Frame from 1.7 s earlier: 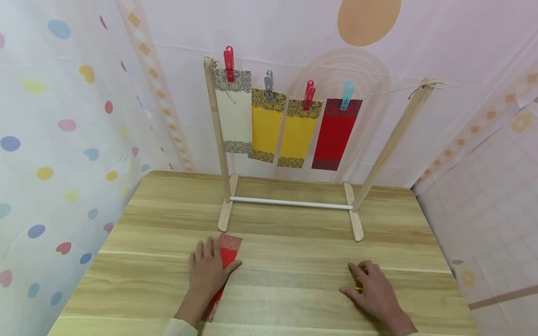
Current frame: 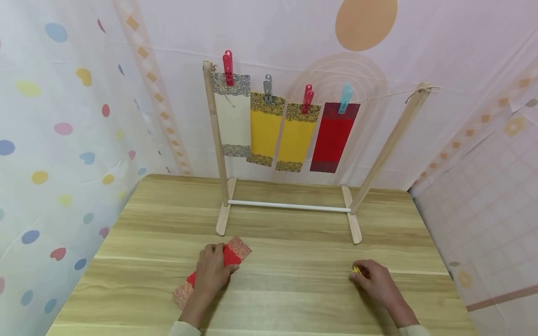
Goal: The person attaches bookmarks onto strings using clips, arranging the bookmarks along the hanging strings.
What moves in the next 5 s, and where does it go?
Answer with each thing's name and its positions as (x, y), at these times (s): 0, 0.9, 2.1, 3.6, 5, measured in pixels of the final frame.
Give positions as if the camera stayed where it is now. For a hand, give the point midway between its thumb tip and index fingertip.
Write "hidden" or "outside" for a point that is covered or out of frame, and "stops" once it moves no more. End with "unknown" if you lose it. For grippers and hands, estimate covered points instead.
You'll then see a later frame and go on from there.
red bookmark with patterned ends: (213, 272) (244, 249) (308, 213) (342, 171) (361, 149)
yellow plastic clip: (357, 272) (371, 237) (376, 183) (390, 140) (404, 91)
left hand: (219, 254) (232, 232) (290, 195) (320, 156) (336, 134)
right hand: (338, 268) (354, 233) (363, 179) (377, 135) (395, 82)

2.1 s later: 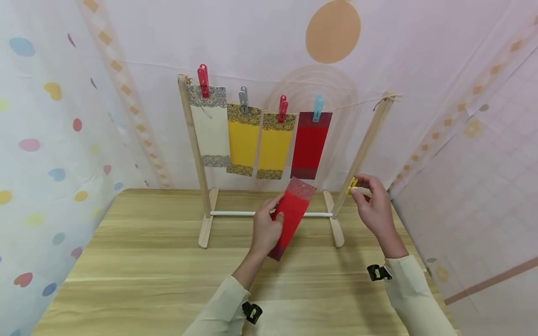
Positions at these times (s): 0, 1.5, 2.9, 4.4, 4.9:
red bookmark with patterned ends: (288, 218) (318, 176) (334, 154) (343, 141) (344, 141)
yellow plastic clip: (352, 186) (362, 144) (370, 99) stops
left hand: (271, 201) (298, 162) (312, 141) (322, 126) (323, 127)
right hand: (340, 183) (350, 140) (361, 91) (354, 86) (354, 87)

